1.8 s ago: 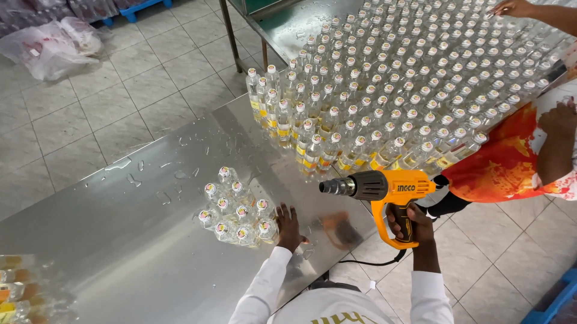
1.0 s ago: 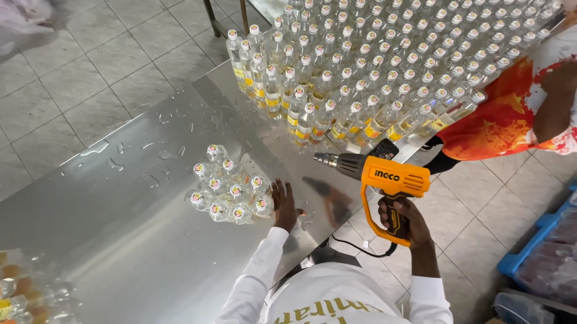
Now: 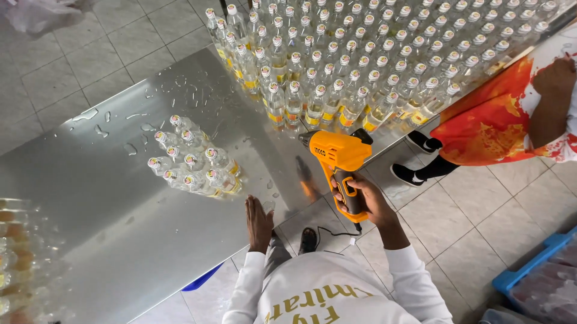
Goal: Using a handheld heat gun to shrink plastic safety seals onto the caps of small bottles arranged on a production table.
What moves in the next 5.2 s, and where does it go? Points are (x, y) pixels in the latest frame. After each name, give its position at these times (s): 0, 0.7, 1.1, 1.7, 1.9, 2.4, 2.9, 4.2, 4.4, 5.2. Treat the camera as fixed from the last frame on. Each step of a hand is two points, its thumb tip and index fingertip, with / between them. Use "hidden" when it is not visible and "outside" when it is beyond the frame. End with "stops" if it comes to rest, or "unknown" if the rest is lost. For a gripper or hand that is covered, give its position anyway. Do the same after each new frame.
orange INGCO heat gun: (335, 152) (330, 165) (319, 170) (292, 190) (282, 204) (281, 219) (287, 215) (442, 125) (459, 116) (450, 110)
left hand: (274, 210)/(255, 196) (269, 214)/(256, 201) (259, 218)/(249, 204) (194, 244)/(196, 237) (182, 243)/(193, 235) (159, 249)/(165, 242) outside/(109, 315) (197, 236)/(197, 237) (199, 231)/(195, 231) (201, 233)/(194, 230)
right hand: (349, 184)/(335, 174) (344, 197)/(329, 184) (335, 199)/(324, 194) (312, 222)/(297, 215) (306, 237)/(292, 227) (310, 251)/(291, 232) (308, 257)/(293, 233) (420, 165)/(422, 146) (439, 152)/(441, 135) (452, 152)/(431, 129)

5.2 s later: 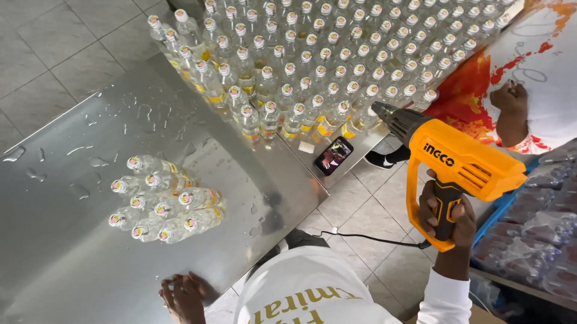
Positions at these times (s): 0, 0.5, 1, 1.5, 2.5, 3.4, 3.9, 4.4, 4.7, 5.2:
orange INGCO heat gun: (451, 157) (421, 159) (403, 158) (424, 160) (446, 153) (420, 108) (403, 82) (394, 59) (382, 38) (357, 12)
left hand: (185, 278)/(176, 275) (187, 280)/(175, 277) (187, 280)/(179, 277) (189, 279)/(175, 277) (190, 275)/(188, 277) (187, 278)/(178, 276) stops
right hand: (458, 207)/(430, 174) (443, 201)/(407, 181) (416, 206)/(388, 178) (412, 207)/(406, 182) (428, 190)/(426, 171) (410, 148)/(405, 132) (394, 124)/(391, 110) (388, 104)/(383, 89) (377, 84)/(373, 70) (354, 56)/(349, 44)

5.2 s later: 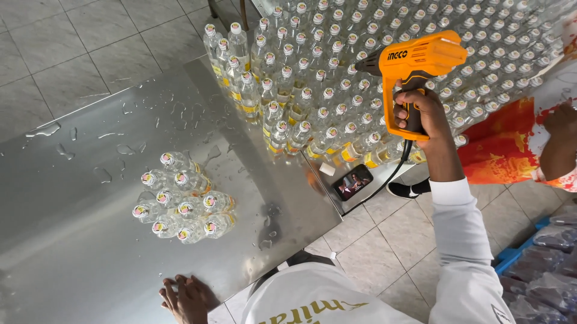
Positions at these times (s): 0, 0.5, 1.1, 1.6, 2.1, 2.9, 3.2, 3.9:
orange INGCO heat gun: (411, 59) (399, 39) (374, 25) (367, 46) (516, 170) outside outside (528, 177)
left hand: (189, 281)/(181, 276) (189, 280)/(181, 276) (190, 281)/(179, 275) (189, 284)/(179, 277) (206, 278)/(178, 276) (358, 226)/(353, 216) (415, 184)/(420, 175) (375, 203)/(376, 193)
right hand: (400, 97)/(398, 86) (386, 79)/(384, 66) (364, 64)/(361, 53) (359, 88)/(354, 75) (487, 226)/(479, 200) (565, 282)/(567, 262) (563, 260)/(576, 274) (512, 208)/(512, 202)

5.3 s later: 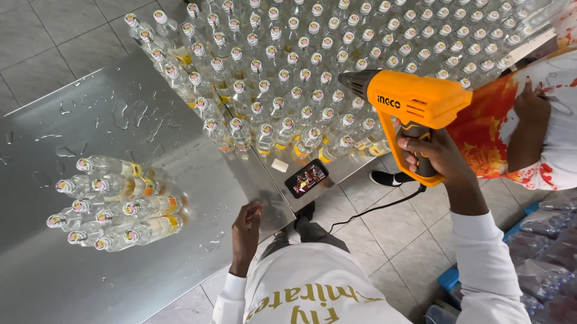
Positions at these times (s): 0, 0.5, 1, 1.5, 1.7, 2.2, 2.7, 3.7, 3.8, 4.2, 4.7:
orange INGCO heat gun: (406, 99) (387, 60) (366, 35) (352, 8) (351, 6) (471, 86) (502, 253) outside outside (411, 269) (449, 222)
left hand: (257, 213)/(258, 203) (263, 211)/(263, 201) (261, 213)/(262, 204) (255, 219)/(259, 209) (254, 219)/(258, 210) (267, 218)/(270, 214) (282, 233)/(286, 227) outside/(240, 323) (228, 310)/(230, 300) (218, 255)/(219, 246) (222, 247)/(223, 235)
right hand: (400, 145)/(395, 126) (380, 104)/(380, 99) (365, 81)/(360, 69) (350, 56)/(346, 43) (349, 54)/(345, 42) (450, 144)/(443, 122) (514, 286)/(499, 265) outside outside (388, 287)/(393, 280) (426, 240)/(429, 235)

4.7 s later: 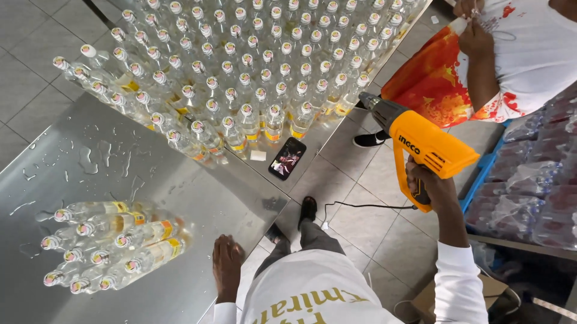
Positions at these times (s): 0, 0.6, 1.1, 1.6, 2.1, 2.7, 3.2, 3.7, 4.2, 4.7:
orange INGCO heat gun: (424, 143) (440, 113) (422, 96) (411, 74) (380, 69) (371, 35) (354, 27) (338, 8) outside outside
right hand: (409, 167)/(411, 162) (428, 141)/(428, 134) (414, 124)/(415, 123) (403, 100)/(405, 105) (379, 98)/(383, 101) (366, 62)/(370, 70) (351, 54)/(352, 57) (335, 35)/(341, 43) (313, 18)/(318, 25) (318, 4)/(323, 11)

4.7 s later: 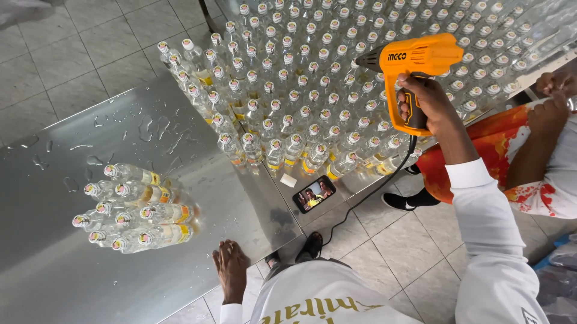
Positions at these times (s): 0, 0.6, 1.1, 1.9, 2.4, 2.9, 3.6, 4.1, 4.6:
orange INGCO heat gun: (411, 58) (391, 44) (420, 71) (504, 190) (497, 173) (485, 134) (456, 107) (456, 86) (475, 98)
right hand: (398, 78)/(400, 84) (380, 70)/(381, 72) (408, 99)/(408, 104) (485, 215)/(482, 212) (477, 193)/(474, 190) (465, 153)/(463, 159) (440, 126)/(441, 136) (439, 103)/(439, 114) (459, 112)/(456, 125)

